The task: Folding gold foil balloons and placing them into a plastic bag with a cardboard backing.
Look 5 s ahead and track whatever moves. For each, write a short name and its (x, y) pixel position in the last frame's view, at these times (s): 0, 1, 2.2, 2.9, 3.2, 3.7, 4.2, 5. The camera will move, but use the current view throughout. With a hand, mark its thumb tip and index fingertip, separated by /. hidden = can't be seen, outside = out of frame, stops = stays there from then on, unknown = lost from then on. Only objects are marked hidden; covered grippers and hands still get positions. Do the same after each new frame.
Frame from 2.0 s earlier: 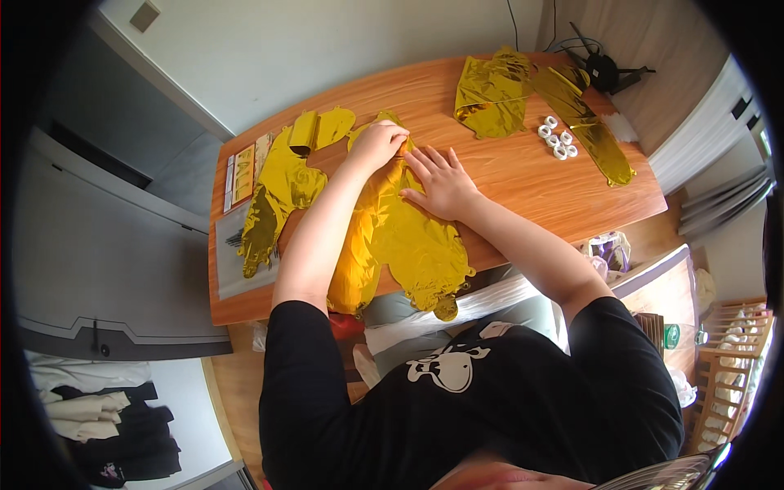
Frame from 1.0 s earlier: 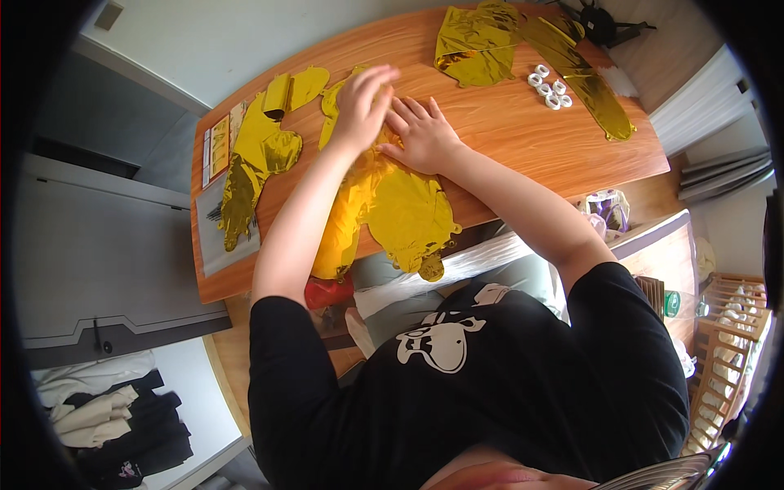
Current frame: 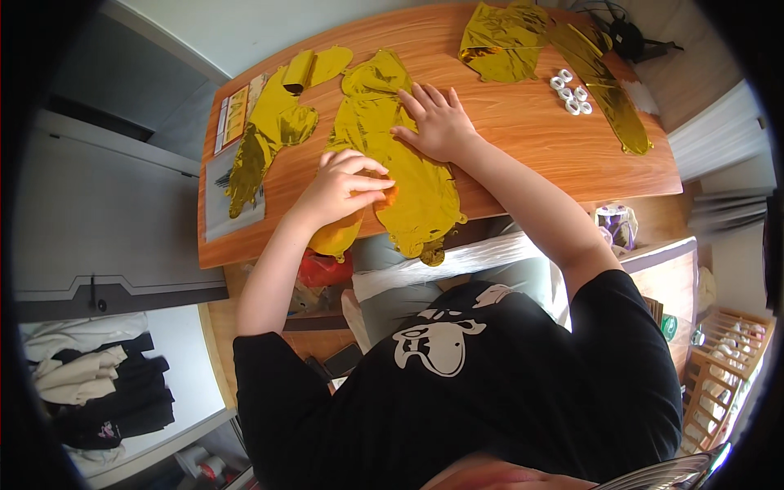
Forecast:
left hand: (380, 200)/(393, 181) (380, 193)/(398, 195) (404, 200)/(395, 128) (405, 207)/(401, 119) (405, 208)/(405, 120) (404, 216)/(405, 128) (399, 221)/(397, 143) (311, 200)/(300, 193)

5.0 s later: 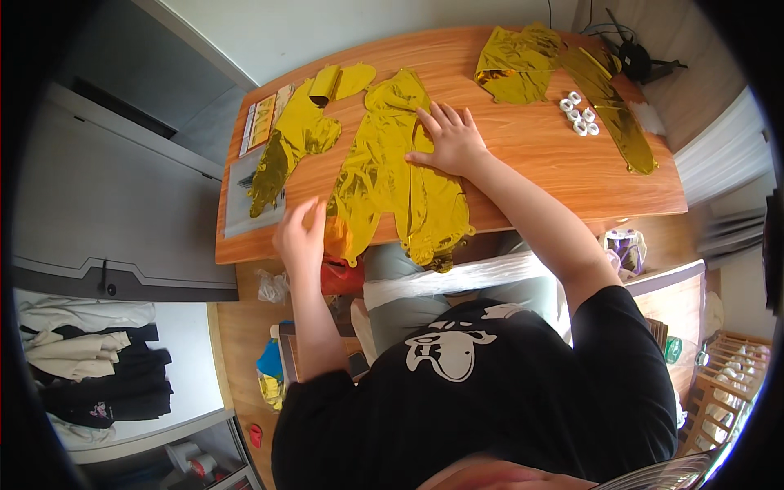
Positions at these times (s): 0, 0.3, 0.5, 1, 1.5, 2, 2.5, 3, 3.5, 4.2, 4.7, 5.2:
gold foil balloon: (399, 171) (397, 171) (397, 170) (424, 168) (423, 168) (424, 169) (428, 170) (422, 167) (426, 164) (416, 157) stops
left hand: (329, 205)/(319, 199) (331, 228)/(320, 222) (330, 210)/(321, 201) (423, 170)/(414, 133) (409, 171)/(395, 129) (409, 171)/(391, 128) (411, 170)/(392, 128) (408, 171)/(394, 128) (391, 141)/(390, 119) (372, 87)/(355, 80) (363, 83)/(362, 76) (382, 132)/(369, 101)

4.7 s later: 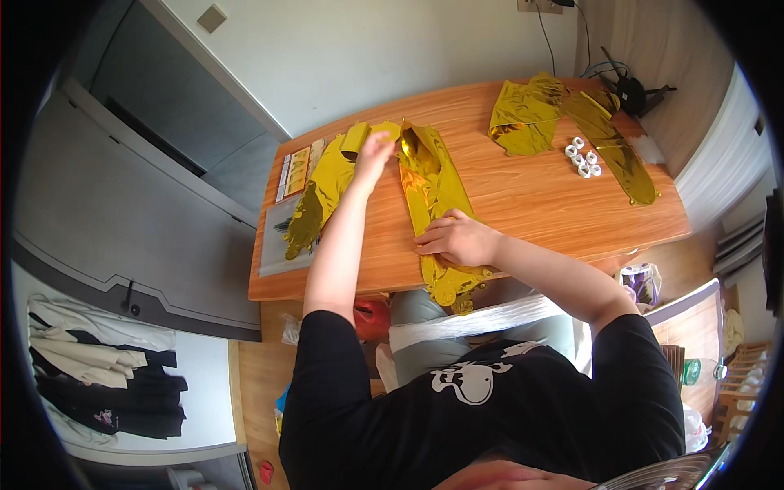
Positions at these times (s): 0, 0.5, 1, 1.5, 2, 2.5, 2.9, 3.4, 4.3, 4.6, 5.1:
gold foil balloon: (441, 206) (444, 209) (445, 207) (444, 207) (446, 210) (450, 210) (449, 218) stops
left hand: (399, 140)/(398, 132) (416, 185)/(404, 156) (417, 193)/(407, 165) (416, 191)/(407, 170) (417, 190)/(408, 166) (447, 208)/(444, 177) (456, 220)/(447, 181) (463, 221)/(453, 181) (459, 222)/(455, 182) (457, 211)/(453, 179) (464, 232)/(454, 180)
right hand: (446, 253)/(429, 248) (445, 254)/(425, 250) (446, 255)/(426, 250) (446, 256)/(425, 250) (444, 261)/(425, 249) (446, 259)/(427, 250) (465, 217)/(457, 206) (478, 208)/(469, 197) (466, 250)/(448, 238) (471, 253)/(458, 243) (471, 244)/(467, 237)

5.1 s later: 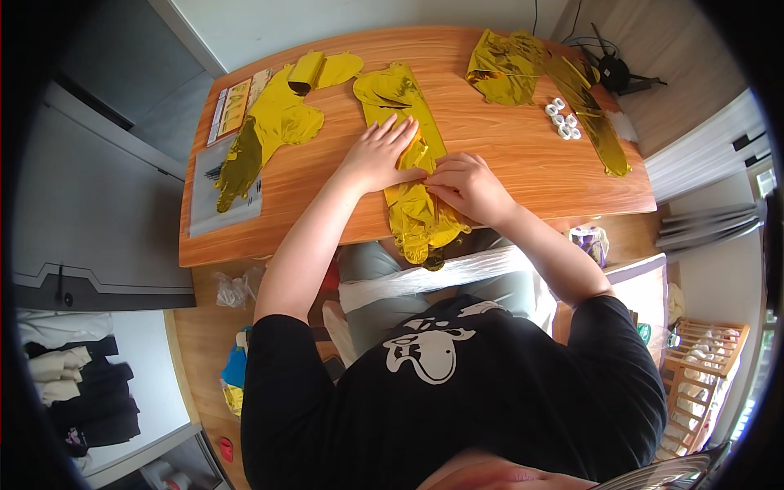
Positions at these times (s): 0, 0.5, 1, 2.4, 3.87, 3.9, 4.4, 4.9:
gold foil balloon: (413, 164) (412, 164) (414, 165) (426, 189) (435, 196) stops
left hand: (424, 179)/(413, 120) (423, 180)/(413, 124) (426, 181)/(413, 123) (433, 200)/(432, 144) (411, 234)/(439, 216) stops
right hand: (438, 194)/(432, 186) (435, 215)/(429, 156) (444, 192)/(436, 150) (464, 228)/(446, 206) (479, 228)/(468, 216) (478, 228)/(467, 216) (485, 234)/(469, 220) (478, 239)/(457, 226)

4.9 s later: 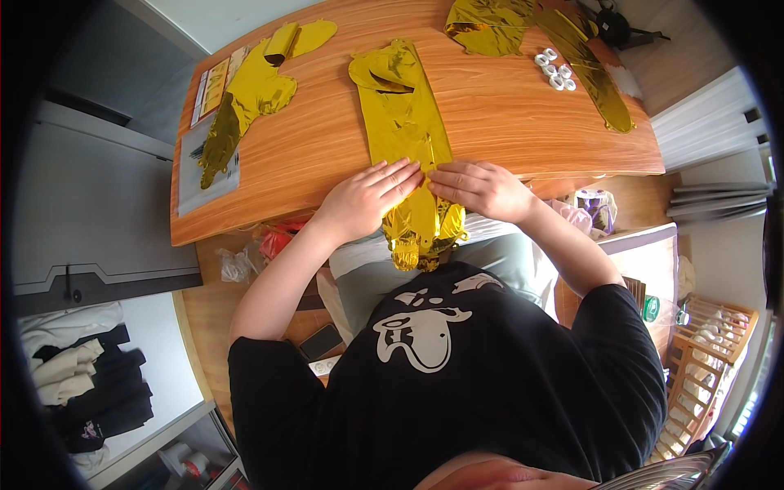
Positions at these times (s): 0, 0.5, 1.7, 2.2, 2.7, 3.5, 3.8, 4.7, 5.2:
gold foil balloon: (410, 151) (411, 150) (405, 114) stops
left hand: (387, 195)/(417, 174) (388, 198)/(418, 170) (384, 172)/(364, 122) (382, 169)/(359, 125) (413, 207)/(412, 168) (422, 209)/(425, 174) (424, 207)/(424, 173) (423, 203)/(426, 171) (418, 200)/(424, 171)
right hand: (461, 196)/(437, 182) (454, 197)/(436, 179) (425, 144)/(435, 150) (427, 144)/(437, 150) (427, 146)/(438, 152) (454, 167)/(461, 131) (456, 167)/(460, 137) (457, 171)/(464, 165) (456, 171)/(465, 163)

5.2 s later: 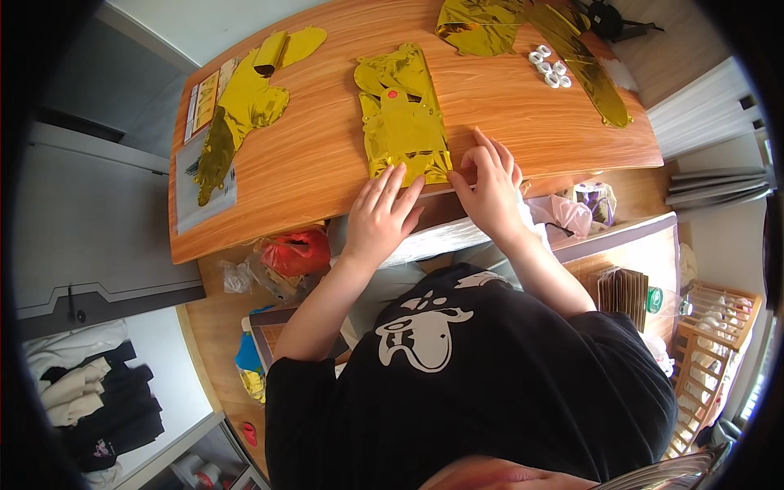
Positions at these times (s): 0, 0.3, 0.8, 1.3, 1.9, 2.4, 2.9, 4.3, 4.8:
gold foil balloon: (403, 119) (402, 117) (419, 132) (426, 143) (425, 156) (426, 163) (429, 165) (427, 125) (427, 123)
left hand: (418, 207)/(422, 178) (414, 205)/(419, 175) (407, 218)/(405, 182) (395, 204)/(396, 151) (390, 203)/(403, 163) (395, 201)/(403, 174) (388, 199)/(405, 176) (416, 139)/(418, 104) (435, 157)/(440, 116)
right hand: (454, 176)/(463, 168) (456, 182)/(451, 173) (478, 202)/(470, 196) (480, 204)/(475, 165) (476, 191)/(453, 161) (476, 194)/(458, 179) (471, 190)/(461, 177) (453, 133)/(467, 104) (461, 143)/(472, 113)

